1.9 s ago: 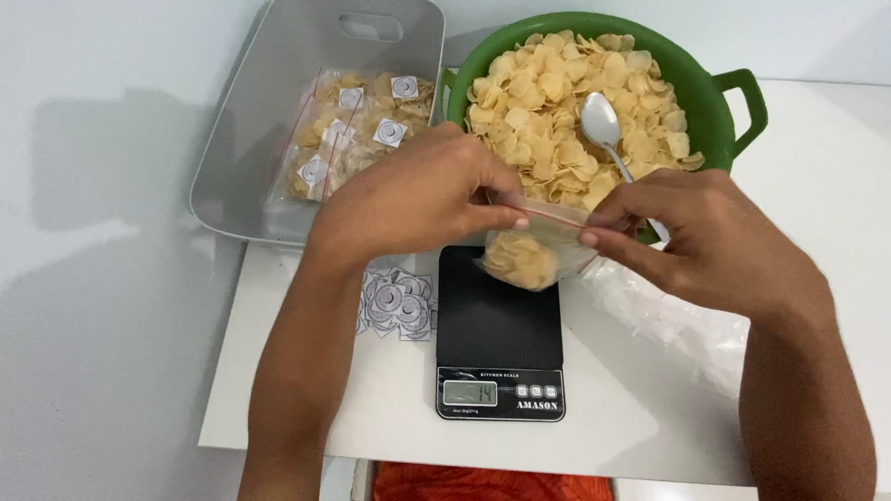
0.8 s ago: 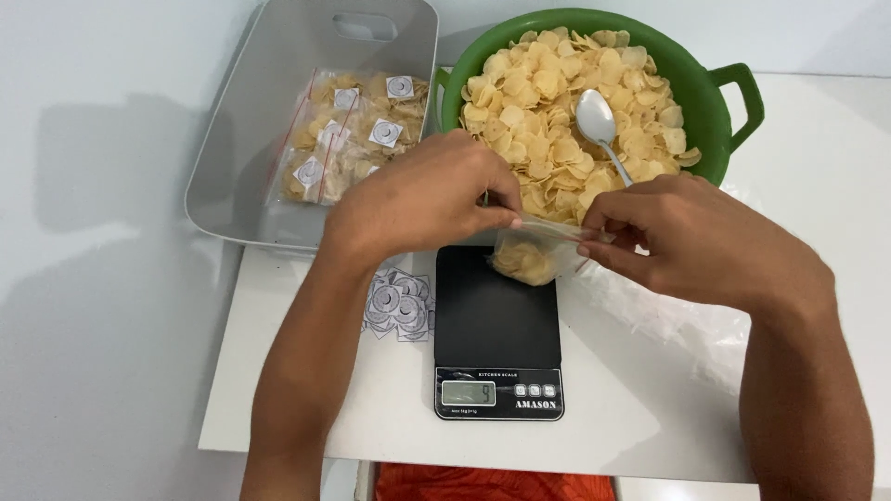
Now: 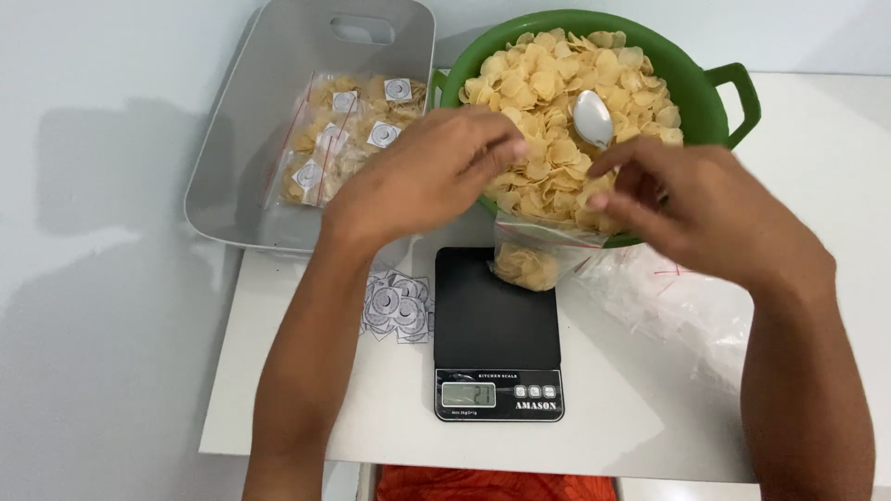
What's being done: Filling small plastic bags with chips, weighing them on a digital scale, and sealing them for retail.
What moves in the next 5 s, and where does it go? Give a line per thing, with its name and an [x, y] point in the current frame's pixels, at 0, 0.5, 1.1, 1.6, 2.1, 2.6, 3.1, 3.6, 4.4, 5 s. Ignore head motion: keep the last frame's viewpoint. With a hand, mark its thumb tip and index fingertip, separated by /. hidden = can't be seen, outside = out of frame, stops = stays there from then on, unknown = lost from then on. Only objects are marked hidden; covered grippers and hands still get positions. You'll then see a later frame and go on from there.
small clear zip bag of chips: [536, 256] [536, 256] [536, 256] [539, 242] [580, 112] [564, 119] stops
metal spoon: [604, 146] [604, 146] [604, 146] [604, 146] [604, 146] [611, 168] [760, 63] [724, 74] [693, 94] [698, 93]
left hand: [531, 149]/[485, 180] [455, 118]/[481, 110] [538, 185]/[523, 182] [550, 188]/[541, 189] [574, 170]/[565, 74] [587, 161]/[556, 84] [580, 167]/[544, 88] [571, 163]/[551, 83] [576, 168]/[550, 100] [564, 170]/[551, 101]
right hand: [591, 203]/[594, 175] [629, 132]/[631, 132] [623, 146]/[622, 145] [578, 246]/[572, 243] [625, 134]/[581, 112] [613, 187]/[591, 186] [820, 62]/[800, 52] [756, 80]/[747, 67] [710, 77]/[689, 85] [722, 73]/[695, 83]

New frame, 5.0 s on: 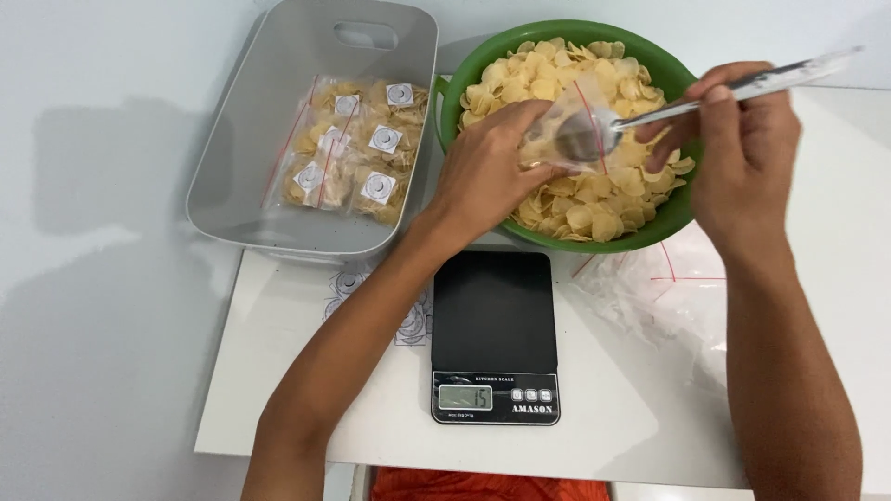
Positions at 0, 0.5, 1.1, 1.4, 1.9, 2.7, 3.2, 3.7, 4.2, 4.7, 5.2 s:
small clear zip bag of chips: [564, 132] [568, 141] [563, 147] [557, 140] [556, 131] [553, 128] [556, 129] [536, 88] [597, 105] [543, 233] [517, 262]
metal spoon: [696, 103] [694, 109] [699, 101] [709, 109] [743, 102] [702, 101] [742, 120] [621, 154] [615, 171] stops
left hand: [565, 176]/[552, 108] [559, 180]/[564, 110] [553, 172]/[558, 111] [546, 163]/[550, 116] [543, 157]/[541, 119] [549, 146]/[545, 135] [545, 151]/[543, 136] [550, 111]/[537, 79] [570, 167]/[581, 79] [538, 247]/[566, 208] [507, 248]/[515, 247]
right hand: [719, 84]/[693, 94] [711, 88]/[689, 103] [717, 83]/[693, 94] [720, 90]/[696, 102] [771, 83]/[747, 87] [730, 83]/[704, 96] [743, 108]/[709, 114] [654, 179]/[626, 160] [642, 155]/[675, 93] [612, 219]/[611, 208] [573, 270]/[571, 261]

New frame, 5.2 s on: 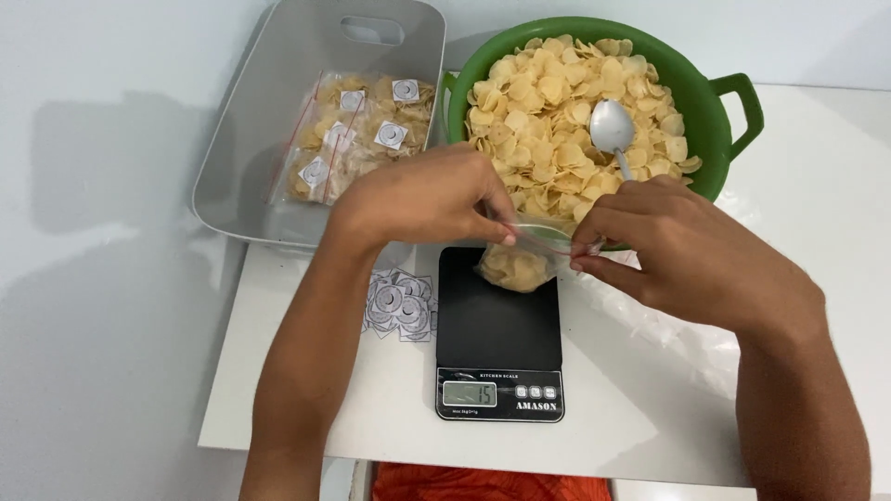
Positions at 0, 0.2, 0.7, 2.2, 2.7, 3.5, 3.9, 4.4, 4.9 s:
square white paper label with round logo: hidden hidden hidden hidden hidden hidden hidden [514, 240] [554, 185]
left hand: [513, 244]/[520, 243] [514, 241]/[514, 246] [512, 235]/[520, 229] [510, 122]/[487, 122] [527, 163]/[509, 131] [378, 313]/[386, 283] [384, 311]/[382, 312] [503, 242]/[497, 237] [498, 187]/[576, 174]
right hand: [579, 267]/[577, 258] [585, 266]/[585, 257] [586, 264]/[591, 248] [642, 121]/[642, 116] [638, 122]/[641, 122] [634, 127]/[642, 128] [633, 128]/[635, 128] [634, 132]/[638, 132] [637, 130]/[639, 118]

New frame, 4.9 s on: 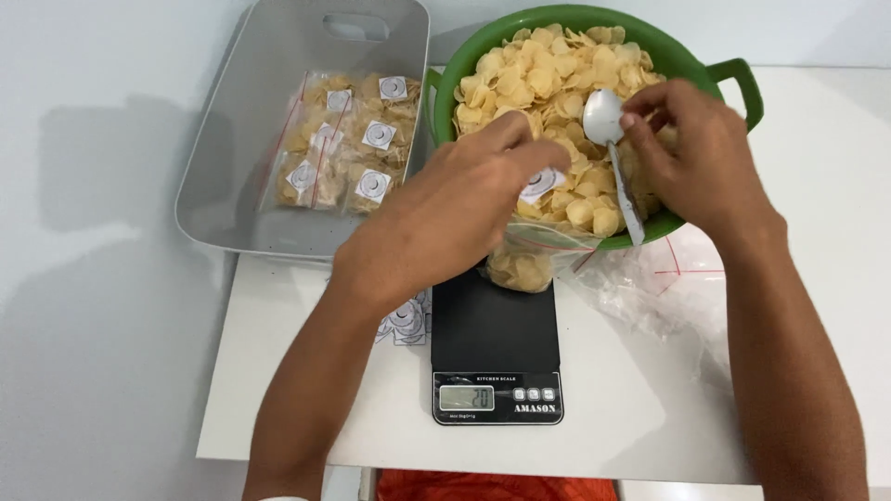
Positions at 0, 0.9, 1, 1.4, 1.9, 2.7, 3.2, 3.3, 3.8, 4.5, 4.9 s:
small clear zip bag of chips: [529, 260] [525, 263] [525, 263] [524, 261] [522, 263] [524, 264] [518, 263] [516, 266] [523, 259] [625, 168] [614, 146]
square white paper label with round logo: [542, 184] [588, 195] [576, 195] [556, 217] [536, 253] [537, 255] [526, 272] [523, 276] [531, 268] [604, 199] [602, 177]
left hand: [484, 187]/[563, 172] [533, 233]/[535, 233] [535, 235]/[533, 232] [533, 219]/[482, 248] [518, 255]/[525, 241] [515, 240]/[500, 251] [508, 239]/[502, 246] [510, 239]/[497, 254] [524, 234]/[502, 247] [597, 263]/[619, 153] [592, 230]/[597, 174]
right hand: [629, 121]/[631, 108] [612, 210]/[616, 189] [600, 205]/[605, 198] [588, 222]/[589, 226] [544, 250]/[547, 242] [550, 284]/[543, 247] [534, 270]/[539, 253] [531, 264]/[541, 249] [569, 266]/[567, 257] [677, 168]/[706, 158] [635, 193]/[635, 141]

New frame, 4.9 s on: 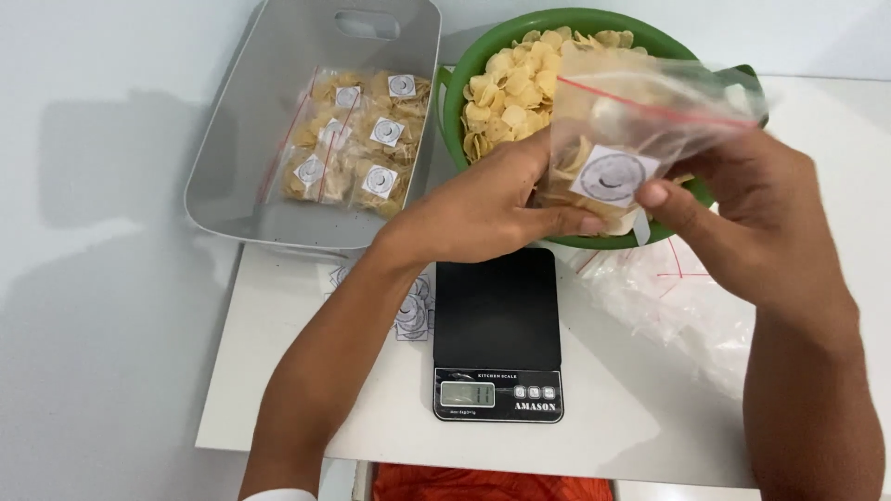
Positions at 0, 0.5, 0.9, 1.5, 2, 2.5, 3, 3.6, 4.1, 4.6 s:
small clear zip bag of chips: [626, 146] [632, 140] [631, 155] [641, 155] [635, 167] [650, 168] [628, 155] [599, 213] [588, 202] [587, 213]
square white paper label with round logo: [614, 175] [617, 168] [612, 194] [631, 189] [622, 199] [637, 196] [600, 190] [574, 241] [562, 230] [575, 247]
left hand: [604, 227]/[610, 173] [608, 224]/[623, 148] [609, 243]/[616, 166] [613, 249]/[623, 199] [605, 255]/[624, 169] [611, 256]/[635, 158] [610, 215]/[626, 168] [630, 192]/[633, 159] [609, 167]/[607, 160] [621, 180]/[614, 184]
right hand: [647, 192]/[647, 141] [678, 147]/[689, 118] [681, 143]/[667, 134] [684, 145]/[680, 141] [673, 166]/[672, 146] [676, 157]/[694, 164] [724, 142]/[726, 137] [653, 170]/[681, 172] [648, 165]/[660, 155] [641, 173]/[656, 165]

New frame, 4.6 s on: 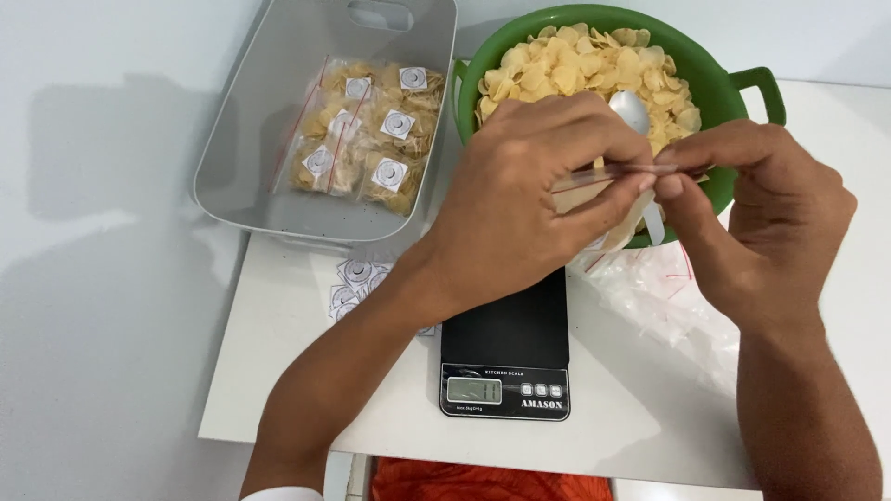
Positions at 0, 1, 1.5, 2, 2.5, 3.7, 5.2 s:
small clear zip bag of chips: [608, 209] [624, 212] [651, 204] [668, 196] [654, 232] [671, 175] [306, 199]
square white paper label with round logo: [594, 242] [610, 238] [640, 252] [646, 236] [629, 266] [649, 216] [311, 210]
left hand: [648, 175]/[642, 179] [652, 174]/[644, 172] [683, 211]/[659, 131] [670, 196]/[613, 203] [676, 207]/[678, 170] [654, 159]/[639, 110] [252, 169]/[252, 153]
right hand: [662, 170]/[678, 162] [678, 171]/[685, 168] [676, 193]/[674, 186] [736, 170]/[716, 194] [758, 182]/[710, 173] [798, 143]/[756, 145] [648, 120]/[640, 99]

